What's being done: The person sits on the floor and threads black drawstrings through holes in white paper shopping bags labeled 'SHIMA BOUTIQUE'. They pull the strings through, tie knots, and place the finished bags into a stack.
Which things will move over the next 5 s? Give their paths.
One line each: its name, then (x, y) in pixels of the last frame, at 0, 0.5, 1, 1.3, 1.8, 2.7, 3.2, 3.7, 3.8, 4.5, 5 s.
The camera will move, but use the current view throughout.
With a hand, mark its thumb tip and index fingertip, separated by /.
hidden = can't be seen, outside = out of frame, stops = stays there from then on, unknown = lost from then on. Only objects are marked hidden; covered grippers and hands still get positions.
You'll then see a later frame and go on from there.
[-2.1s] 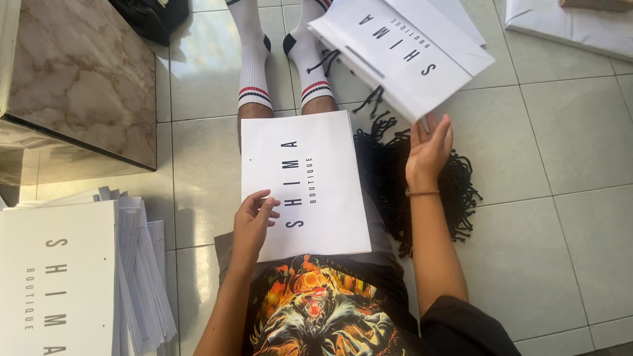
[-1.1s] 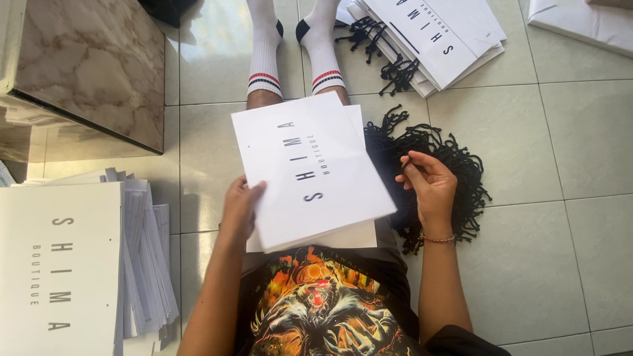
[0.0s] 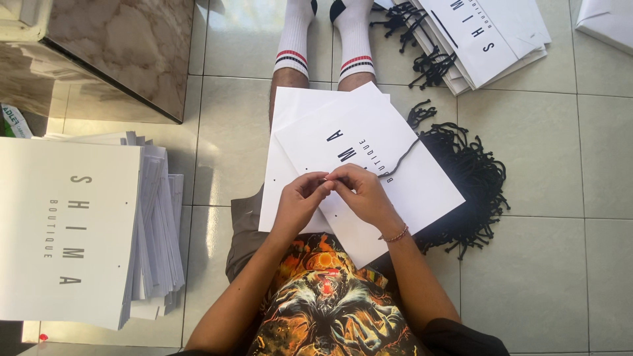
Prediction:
black drawstring cord: (383, 176) (380, 178) (377, 177) (376, 176) (378, 175) (376, 180) (372, 176) (312, 172) (312, 178) (320, 176) (317, 175)
left hand: (332, 182)/(327, 173) (321, 191)/(315, 177) (304, 183)/(295, 167) (306, 179)/(302, 167) (299, 177)/(295, 164) (306, 171)/(307, 172) (307, 174)/(303, 168) (290, 163)/(304, 166) (302, 174)/(312, 173) (320, 179)/(316, 181) (318, 184)/(319, 179)
right hand: (333, 182)/(327, 177) (324, 193)/(320, 187) (313, 165)/(313, 167) (311, 165)/(313, 168) (311, 165)/(313, 166) (313, 172)/(310, 170) (313, 172)/(310, 169) (310, 180)/(306, 151) (313, 182)/(309, 168) (318, 180)/(319, 176) (323, 177)/(320, 174)

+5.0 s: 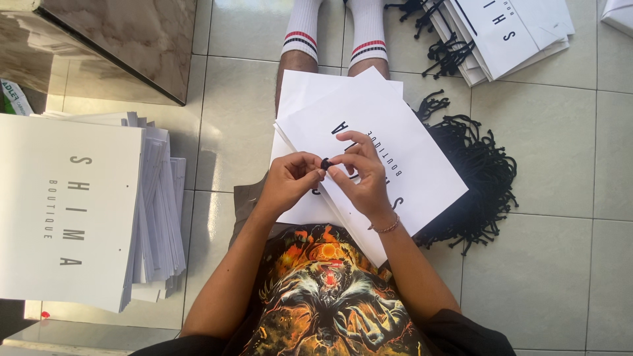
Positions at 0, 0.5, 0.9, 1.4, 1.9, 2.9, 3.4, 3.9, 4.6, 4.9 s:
white SHIMA paper bag: (372, 166) (372, 166) (372, 166) (374, 167) (377, 162) (376, 152) stops
black drawstring cord: (325, 164) (327, 165) (318, 171) (400, 151) (358, 173) (347, 156) stops
left hand: (326, 174)/(327, 168) (328, 167)/(328, 162) (321, 181)/(316, 155) (318, 169)/(306, 173) (330, 181)/(325, 185) (335, 184)/(334, 176) (326, 197)/(320, 185) (331, 190)/(325, 176) (335, 191)/(334, 188) (337, 190)/(334, 190)
right hand: (332, 166)/(329, 163) (337, 162)/(332, 164) (325, 179)/(323, 172) (470, 156)/(481, 138) (401, 160)/(396, 146) (338, 185)/(336, 180) (340, 189)/(339, 189) stops

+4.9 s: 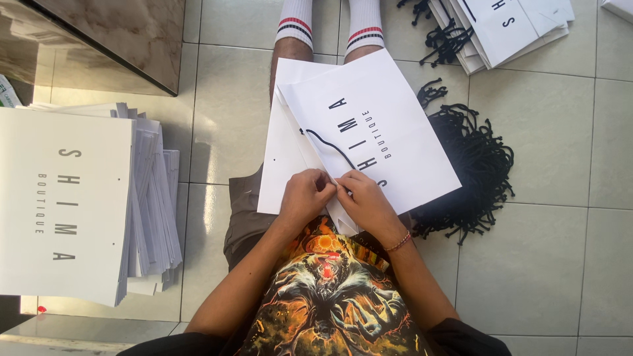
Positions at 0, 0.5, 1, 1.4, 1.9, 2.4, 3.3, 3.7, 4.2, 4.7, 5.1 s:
white SHIMA paper bag: (369, 141) (368, 142) (367, 142) (367, 142) (367, 142) (367, 142) (364, 136) (373, 146) (349, 156) (363, 150) (373, 163)
black drawstring cord: (337, 148) (334, 146) (314, 155) (317, 158) (318, 159) (320, 162) (316, 154) (293, 140) (266, 125) (280, 132) (284, 155)
black drawstring cord: hidden hidden hidden hidden hidden hidden hidden hidden hidden (439, 136) (369, 131)
left hand: (332, 184)/(330, 184) (325, 188)/(325, 186) (326, 173)/(332, 175) (332, 171)/(332, 170) (329, 175)/(334, 175) (339, 188)/(339, 179) (319, 169)/(308, 158) (271, 127)/(273, 123) (290, 160)/(274, 142) (310, 164)/(306, 161) (315, 183)/(304, 177)
right hand: (333, 185)/(332, 183) (333, 188)/(327, 175) (333, 182)/(329, 167) (342, 177)/(334, 168) (332, 177)/(335, 175) (347, 177)/(342, 176) (430, 114)/(430, 106) (432, 108)/(440, 93) (422, 157)/(423, 151) (451, 134)/(442, 121) (355, 169)/(356, 153)

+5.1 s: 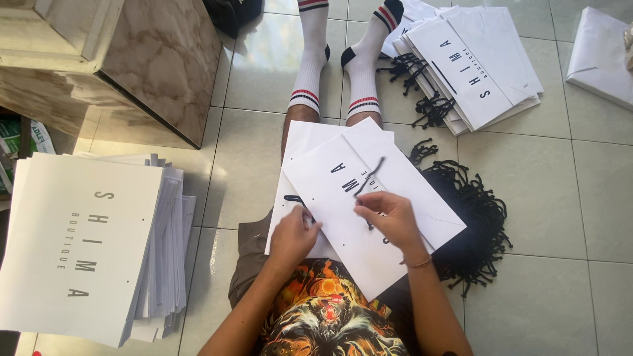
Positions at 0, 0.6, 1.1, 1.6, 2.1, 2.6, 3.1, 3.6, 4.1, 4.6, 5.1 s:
black drawstring cord: (368, 179) (343, 189) (358, 199) (372, 194) (373, 194) (377, 190) (377, 191) (379, 193) (378, 197) (313, 200) (321, 201)
left hand: (321, 225)/(310, 219) (332, 212)/(332, 204) (343, 216)/(342, 209) (333, 219)/(334, 205) (320, 221)/(315, 213) (312, 209)/(304, 199) (306, 200)/(309, 195) (312, 201)/(314, 201) (314, 207)/(310, 208) (293, 191)/(294, 196) (316, 203)/(318, 195)
right hand: (356, 212)/(357, 198) (359, 202)/(359, 190) (346, 218)/(343, 197) (332, 222)/(330, 216) (326, 219)/(324, 217) (317, 194)/(318, 195) (313, 205)/(313, 202) (319, 200)/(317, 202) (322, 202)/(320, 203) (322, 201)/(319, 200) (325, 202)/(322, 196)

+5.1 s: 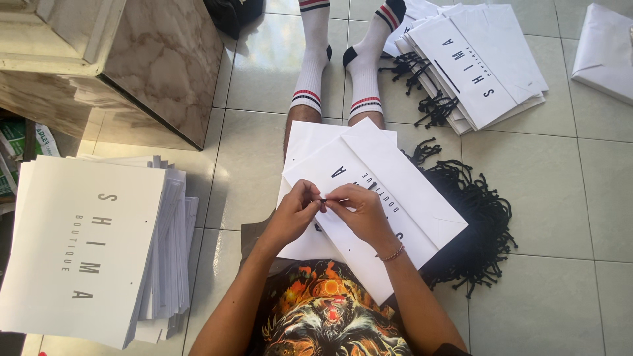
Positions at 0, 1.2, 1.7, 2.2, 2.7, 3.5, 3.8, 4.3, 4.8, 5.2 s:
white SHIMA paper bag: (375, 210) (375, 210) (375, 210) (375, 210) (368, 199) (372, 197) (372, 197) (368, 194) (370, 189) (371, 189)
black drawstring cord: (293, 201) (293, 201) (293, 201) (293, 201) (291, 189) (298, 187) stops
black drawstring cord: (323, 202) (327, 196) (328, 200) (327, 202) (353, 179) (343, 187) (345, 188) (349, 192) stops
left hand: (318, 204)/(320, 196) (324, 205)/(326, 200) (331, 203)/(329, 199) (327, 217)/(309, 190) (323, 216)/(300, 190) (339, 212)/(338, 208) (333, 216)/(333, 204) (331, 231)/(329, 221) (328, 230)/(322, 217) (330, 227)/(325, 216)
right hand: (327, 203)/(324, 197) (332, 198)/(328, 194) (337, 195)/(332, 198) (331, 203)/(328, 199) (389, 195)/(390, 180) (345, 213)/(342, 203) (334, 220)/(333, 215) (339, 225)/(341, 226) (339, 226)/(340, 226) (333, 240)/(335, 231)

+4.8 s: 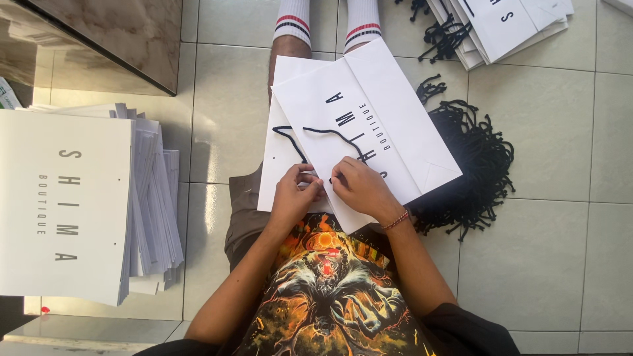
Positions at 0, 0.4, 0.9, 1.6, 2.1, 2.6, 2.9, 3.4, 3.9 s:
black drawstring cord: (345, 139) (346, 142) (343, 140) (338, 140) (334, 142) (307, 156) (306, 155) (321, 171) (314, 161)
left hand: (320, 182)/(314, 168) (322, 179)/(317, 166) (329, 178)/(329, 179) (330, 180)/(328, 182) (307, 187)/(303, 193) (338, 176)/(347, 177) (332, 185)/(332, 170) (325, 167)/(324, 158) (336, 179)/(333, 177)
right hand: (332, 177)/(333, 177) (326, 193)/(328, 183) (333, 183)/(330, 181) (333, 183)/(330, 177) (334, 182)/(332, 175) (337, 191)/(337, 165) (336, 188)/(336, 174) (343, 186)/(332, 187) (330, 181)/(334, 177)

